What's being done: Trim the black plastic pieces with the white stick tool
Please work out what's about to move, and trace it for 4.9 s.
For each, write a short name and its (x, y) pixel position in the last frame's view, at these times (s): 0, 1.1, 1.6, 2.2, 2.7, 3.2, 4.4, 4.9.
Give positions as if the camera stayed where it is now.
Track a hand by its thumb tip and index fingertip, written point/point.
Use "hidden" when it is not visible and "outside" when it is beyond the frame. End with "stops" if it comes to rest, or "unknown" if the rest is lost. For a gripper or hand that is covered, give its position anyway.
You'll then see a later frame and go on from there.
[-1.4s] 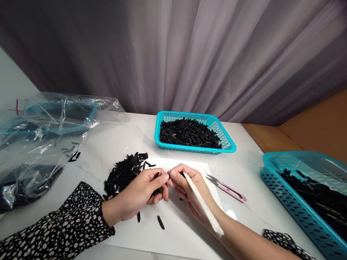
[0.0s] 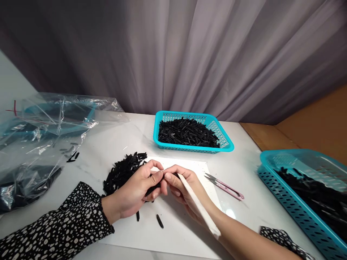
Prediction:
white stick tool: (197, 203) (208, 193) (207, 188) (203, 196) (208, 196) (220, 185) (207, 200) (208, 195)
handful of black plastic pieces: (153, 188) (153, 185) (152, 187) (154, 189) (150, 188) (149, 184) (149, 183) (148, 176)
bunch of black plastic pieces: (176, 176) hidden (179, 182) (179, 174) (180, 177) (181, 180) hidden (181, 181)
left hand: (168, 167)/(163, 173) (166, 166)/(159, 178) (165, 169)/(161, 178) (168, 171)/(162, 182) (165, 169)/(164, 173) (164, 165)/(155, 176) (164, 165)/(161, 173) (168, 172)/(161, 177)
right hand: (166, 171)/(166, 179) (173, 167)/(168, 166) (172, 163)/(170, 175) (169, 167)/(171, 178) (173, 168)/(168, 169) (175, 164)/(171, 176) (173, 167)/(172, 169) (175, 164)/(169, 169)

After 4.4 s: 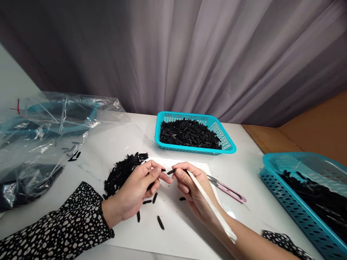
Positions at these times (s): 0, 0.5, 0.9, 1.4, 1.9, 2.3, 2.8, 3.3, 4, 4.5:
white stick tool: (209, 202) (210, 197) (206, 198) (207, 199) (195, 212) (207, 189) (214, 200) (213, 202) (213, 202) (217, 192)
handful of black plastic pieces: (151, 183) (150, 177) (149, 176) (147, 172) (149, 175) (149, 176) (150, 177) (150, 178) (153, 190) (152, 187)
bunch of black plastic pieces: hidden (183, 182) (183, 180) (183, 178) (183, 175) (185, 183) hidden hidden hidden hidden
left hand: (165, 165)/(162, 173) (169, 173)/(162, 178) (170, 171)/(162, 178) (166, 168)/(156, 174) (170, 177)/(156, 181) (171, 177)/(159, 179) (172, 177)/(159, 180) (172, 174)/(160, 179) (169, 168)/(165, 183) (167, 174)/(166, 175)
right hand: (175, 168)/(174, 169) (176, 165)/(170, 170) (172, 170)/(172, 173) (176, 169)/(171, 169) (172, 172)/(170, 175) (179, 164)/(176, 171) (174, 166)/(168, 177) (172, 170)/(172, 180) (171, 171)/(170, 178) (174, 168)/(172, 172)

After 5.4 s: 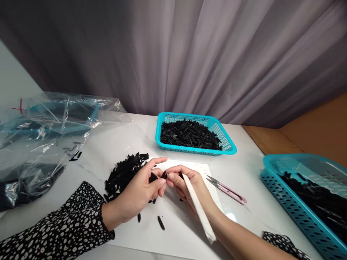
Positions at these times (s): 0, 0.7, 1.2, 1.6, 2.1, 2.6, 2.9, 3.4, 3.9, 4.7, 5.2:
white stick tool: (197, 207) (210, 196) (214, 196) (216, 195) (220, 181) (211, 199) (213, 198) (208, 204) (206, 211) (210, 200) (220, 191)
handful of black plastic pieces: (153, 178) (151, 177) (149, 175) (150, 176) (151, 178) (151, 185) (152, 188) (151, 183) (151, 189) (153, 190) (155, 173)
bunch of black plastic pieces: (181, 176) hidden hidden hidden (184, 182) hidden hidden hidden (182, 176) (184, 181) (186, 184)
left hand: (167, 178)/(166, 160) (170, 173)/(167, 170) (167, 169)/(166, 166) (168, 173)/(167, 167) (174, 177)/(168, 170) (170, 172)/(168, 176) (164, 182)/(166, 172) (163, 169)/(163, 165) (164, 169)/(167, 176) (168, 176)/(166, 181) (169, 171)/(164, 170)
right hand: (166, 173)/(167, 178) (173, 170)/(173, 180) (174, 169)/(168, 170) (175, 170)/(170, 170) (179, 165)/(177, 177) (172, 173)/(172, 180) (176, 170)/(171, 173) (169, 175)/(169, 181) (170, 174)/(168, 177) (173, 171)/(173, 176) (176, 168)/(170, 167)

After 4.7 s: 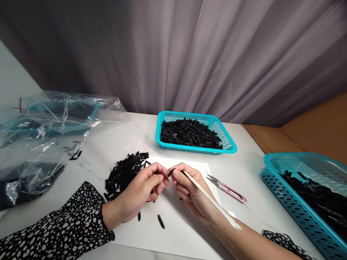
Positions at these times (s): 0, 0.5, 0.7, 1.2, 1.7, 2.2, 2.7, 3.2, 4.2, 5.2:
white stick tool: (209, 199) (220, 190) (220, 189) (223, 186) (205, 204) (210, 196) (210, 196) (213, 198) (217, 192) (216, 196)
handful of black plastic pieces: (152, 189) (155, 172) (154, 172) (154, 174) (155, 178) (154, 176) (153, 176) (151, 175) (153, 178) (152, 189)
bunch of black plastic pieces: (184, 180) (186, 183) (185, 182) (185, 181) (180, 177) (184, 187) stops
left hand: (167, 175)/(166, 180) (169, 170)/(164, 169) (169, 169)/(164, 170) (169, 173)/(161, 171) (172, 177)/(162, 176) (170, 174)/(162, 172) (168, 173)/(161, 173) (168, 170)/(160, 173) (174, 174)/(167, 181) (173, 175)/(167, 187)
right hand: (172, 170)/(173, 175) (175, 166)/(169, 166) (176, 165)/(170, 166) (178, 164)/(174, 172) (167, 173)/(171, 181) (173, 168)/(173, 176) (172, 170)/(170, 174) (176, 168)/(170, 168) (173, 169)/(175, 179) (174, 168)/(173, 179)

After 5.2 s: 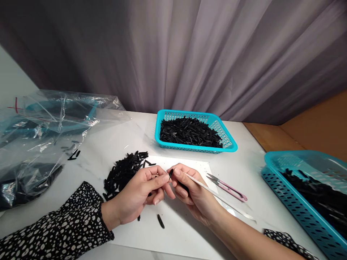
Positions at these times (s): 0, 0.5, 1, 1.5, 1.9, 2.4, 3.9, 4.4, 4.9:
white stick tool: (216, 196) (219, 197) (191, 140) (241, 203) (205, 216) (196, 219) (196, 225) (202, 217) (193, 226)
handful of black plastic pieces: (151, 189) (149, 192) (147, 183) (149, 182) (150, 181) (152, 180) hidden (148, 184) (148, 187)
bunch of black plastic pieces: (183, 186) (183, 184) (184, 132) hidden hidden hidden hidden hidden hidden
left hand: (172, 175)/(167, 187) (171, 173)/(166, 184) (165, 180)/(157, 185) (165, 179)/(160, 184) (164, 174)/(156, 183) (163, 183)/(154, 188) (169, 187)/(161, 192) (164, 180)/(155, 189) (165, 181)/(156, 192)
right hand: (174, 168)/(172, 178) (175, 163)/(174, 180) (181, 122)/(185, 127) (203, 157)/(183, 147) (182, 187)/(180, 195) (179, 190)/(174, 199) (185, 189)/(178, 201) (182, 191)/(176, 200) (179, 194)/(172, 203)

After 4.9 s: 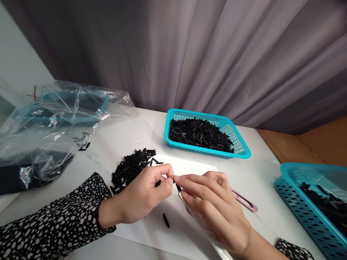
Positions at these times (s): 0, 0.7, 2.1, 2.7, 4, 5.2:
white stick tool: (205, 228) (239, 216) (243, 213) (246, 183) (223, 159) (197, 158)
left hand: (176, 179)/(166, 189) (178, 179)/(167, 188) (183, 187)/(169, 194) (182, 181)/(173, 189) (175, 166)/(179, 171) (178, 179)/(183, 164)
right hand: (190, 194)/(182, 202) (197, 183)/(200, 191) (195, 179)/(195, 184) (192, 167)/(186, 184) (194, 168)/(184, 167) (180, 170)/(181, 177)

